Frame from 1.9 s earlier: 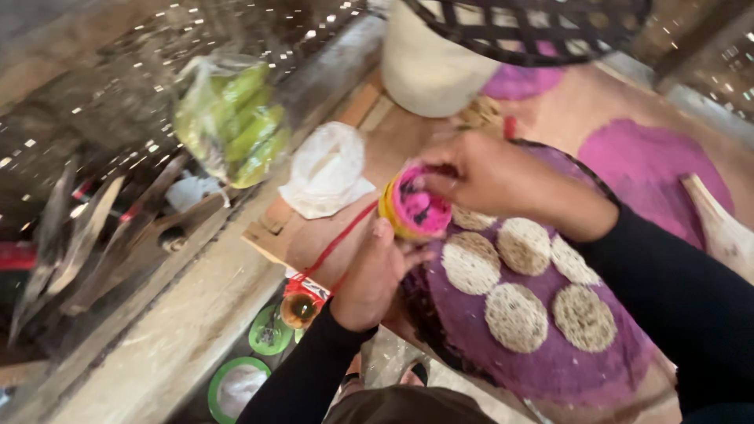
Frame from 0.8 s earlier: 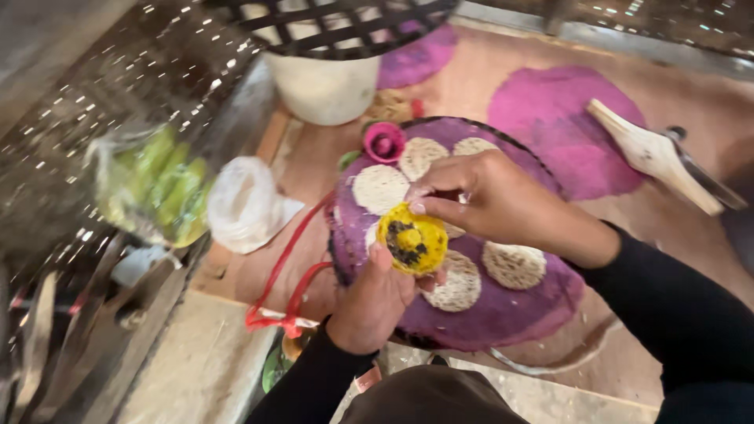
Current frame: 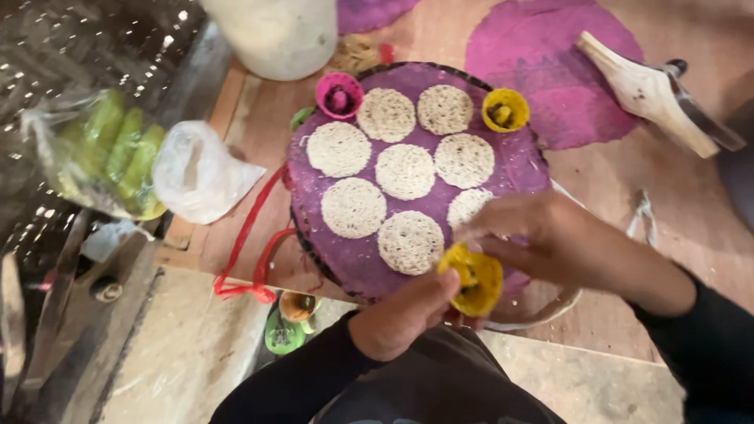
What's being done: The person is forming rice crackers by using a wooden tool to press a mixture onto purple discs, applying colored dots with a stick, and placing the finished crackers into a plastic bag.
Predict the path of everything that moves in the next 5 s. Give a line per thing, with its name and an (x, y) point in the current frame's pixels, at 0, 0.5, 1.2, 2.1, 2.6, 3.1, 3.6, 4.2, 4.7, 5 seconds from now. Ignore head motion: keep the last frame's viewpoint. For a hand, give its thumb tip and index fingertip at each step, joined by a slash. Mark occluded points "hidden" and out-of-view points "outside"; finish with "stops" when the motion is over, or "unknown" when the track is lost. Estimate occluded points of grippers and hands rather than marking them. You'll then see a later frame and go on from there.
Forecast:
yellow plastic mold cup: (470, 280) (453, 298) stops
green plastic mold cup: hidden (335, 118) (363, 117) (403, 64) (356, 287) (369, 283) stops
small translucent white plastic bag: (200, 173) (200, 173) (200, 173) (200, 173) (200, 173) (205, 200) (377, 249) (713, 344) (696, 321) (671, 310)
left hand: (443, 274)/(485, 281) (289, 113)/(287, 108) (350, 107)/(345, 95) (293, 88)/(296, 72) (167, 195)/(117, 179) (200, 195)/(199, 197) (280, 264)/(279, 251) (677, 321)/(675, 308) (650, 319)/(648, 303) (669, 346)/(665, 324)
right hand: (487, 252)/(470, 228) (485, 266)/(475, 239) (409, 81)/(408, 78) (416, 61)/(414, 52) (359, 267)/(350, 253) (699, 208)/(702, 187) (741, 383)/outside outside (707, 353)/(688, 335) (625, 331)/(619, 323)

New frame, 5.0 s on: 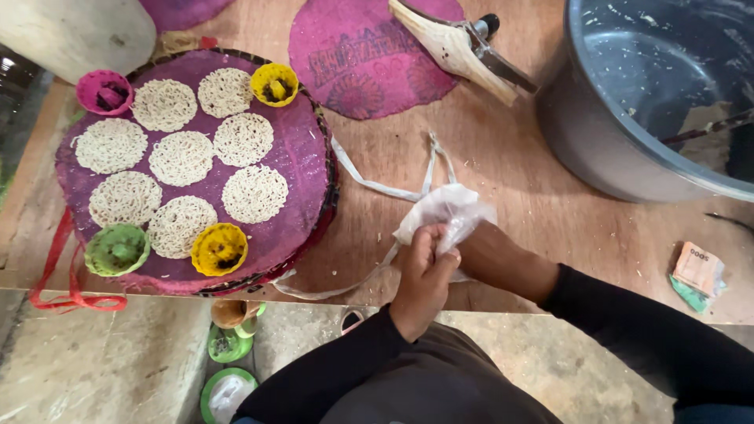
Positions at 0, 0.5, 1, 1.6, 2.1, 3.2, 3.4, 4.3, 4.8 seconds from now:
small translucent white plastic bag: (448, 218) (456, 224) (455, 221) (452, 225) (450, 228) (459, 233) (461, 226) outside outside
white plastic ring: hidden hidden hidden hidden (448, 230) (469, 238) (493, 238) (402, 80) (386, 78)
left hand: (452, 252)/(450, 233) (434, 235)/(434, 213) (432, 233)/(433, 211) (430, 224)/(424, 205) (427, 221)/(425, 210) (424, 217)/(430, 215) (432, 214)/(437, 209) outside outside
right hand: (447, 248)/(441, 242) (448, 255)/(443, 249) (445, 249)/(443, 243) (464, 252)/(453, 242) (470, 253)/(460, 242) (503, 274)/(493, 257) (515, 260)/(510, 247) (399, 92)/(407, 80) outside

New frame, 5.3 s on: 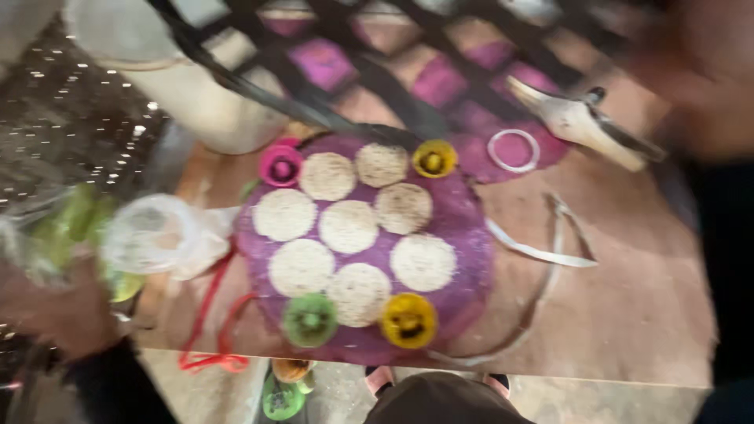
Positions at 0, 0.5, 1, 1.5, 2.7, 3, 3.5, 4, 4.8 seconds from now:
white plastic ring: (514, 150) (514, 150) (514, 150) (486, 134) (560, 204) (514, 272) (467, 300) (464, 297) (568, 332)
dark woven bamboo tray: (417, 220) (606, 346) (590, 292) (572, 288) stops
wooden dough press: (577, 120) (577, 120) (577, 120) (536, 101) (583, 255) (561, 343) (515, 385) (510, 401) outside
round purple printed cloth: (495, 114) (495, 114) (495, 114) (495, 114) (495, 114) (486, 97) (570, 135) (598, 289) (647, 312)
left hand: (110, 253)/(42, 256) (446, 328)/(454, 305) (547, 277)/(541, 256) (492, 157)/(486, 146) (583, 251)/(547, 216) (517, 322)/(524, 306) (497, 350)/(510, 335) (500, 364)/(514, 341) (513, 379)/(532, 347)

